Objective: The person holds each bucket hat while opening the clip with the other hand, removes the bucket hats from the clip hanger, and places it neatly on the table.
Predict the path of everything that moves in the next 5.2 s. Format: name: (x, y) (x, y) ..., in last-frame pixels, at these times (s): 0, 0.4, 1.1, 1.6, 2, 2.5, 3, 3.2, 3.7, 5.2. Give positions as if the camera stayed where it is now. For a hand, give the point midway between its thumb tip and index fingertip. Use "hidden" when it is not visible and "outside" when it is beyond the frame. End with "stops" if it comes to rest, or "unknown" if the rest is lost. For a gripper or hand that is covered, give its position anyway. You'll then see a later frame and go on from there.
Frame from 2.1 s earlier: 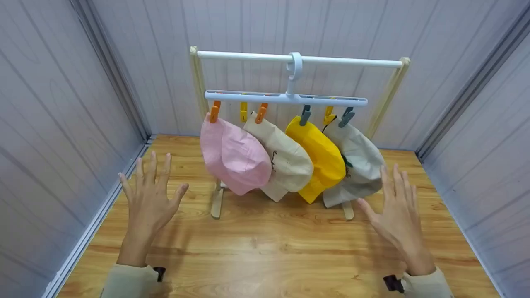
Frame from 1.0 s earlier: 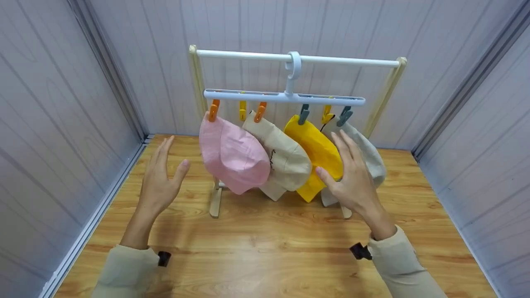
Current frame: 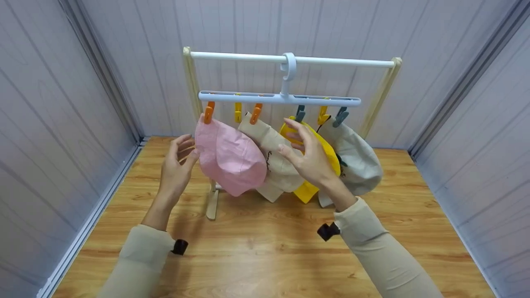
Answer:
pink bucket hat: (230, 156) (231, 156) (231, 157) (230, 158) (230, 159) (227, 163) (226, 166) (225, 166) (223, 167) (218, 167)
right hand: (278, 131) (271, 129) (265, 128) (258, 126) (241, 126) (218, 122) (209, 115) (206, 111) (204, 108) (205, 107)

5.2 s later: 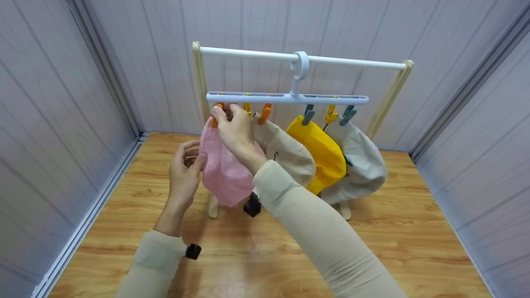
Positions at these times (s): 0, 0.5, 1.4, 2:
left hand: (200, 147) (198, 147) (189, 152) (190, 157)

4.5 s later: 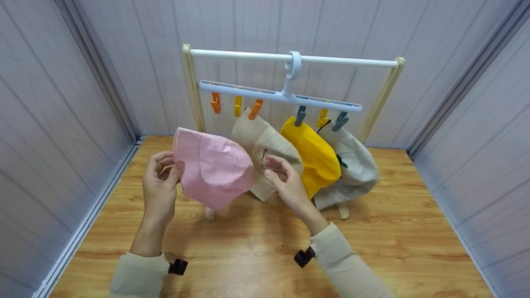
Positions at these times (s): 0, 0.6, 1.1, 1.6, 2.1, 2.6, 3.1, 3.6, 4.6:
pink bucket hat: (213, 168) (213, 168) (214, 169) (213, 171) (208, 175) (207, 181) (201, 188) (196, 195) (186, 204)
left hand: (177, 157) (177, 158) (178, 159) (174, 161) (166, 166) (162, 175) (159, 190) (152, 200) (142, 211)
right hand: (263, 163) (254, 180) (249, 186) (248, 187) (248, 186) (246, 184) (242, 183) (235, 184) (222, 189)

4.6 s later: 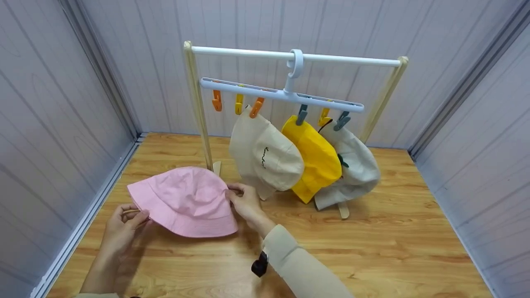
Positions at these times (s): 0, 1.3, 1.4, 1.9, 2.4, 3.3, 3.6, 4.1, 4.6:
pink bucket hat: (186, 202) (181, 209) (180, 210) (176, 213) (165, 214) (161, 213) (161, 213) (151, 208) (151, 208)
left hand: (142, 208) (139, 214) (138, 214) (134, 219) (124, 222) (115, 222) (111, 222) (111, 205) (149, 171)
right hand: (222, 187) (214, 198) (213, 199) (208, 206) (203, 214) (204, 215) (209, 208) (229, 182) (251, 154)

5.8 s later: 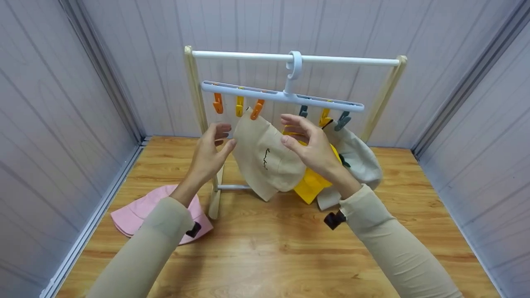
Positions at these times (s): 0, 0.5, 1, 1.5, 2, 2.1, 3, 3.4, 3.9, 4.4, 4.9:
left hand: (230, 131) (236, 128) (234, 126) (236, 127) (237, 130) (237, 130) (239, 131) (242, 132) (242, 134) (242, 135) (240, 138)
right hand: (279, 126) (281, 127) (284, 127) (277, 121) (265, 109) (263, 108) (258, 104) stops

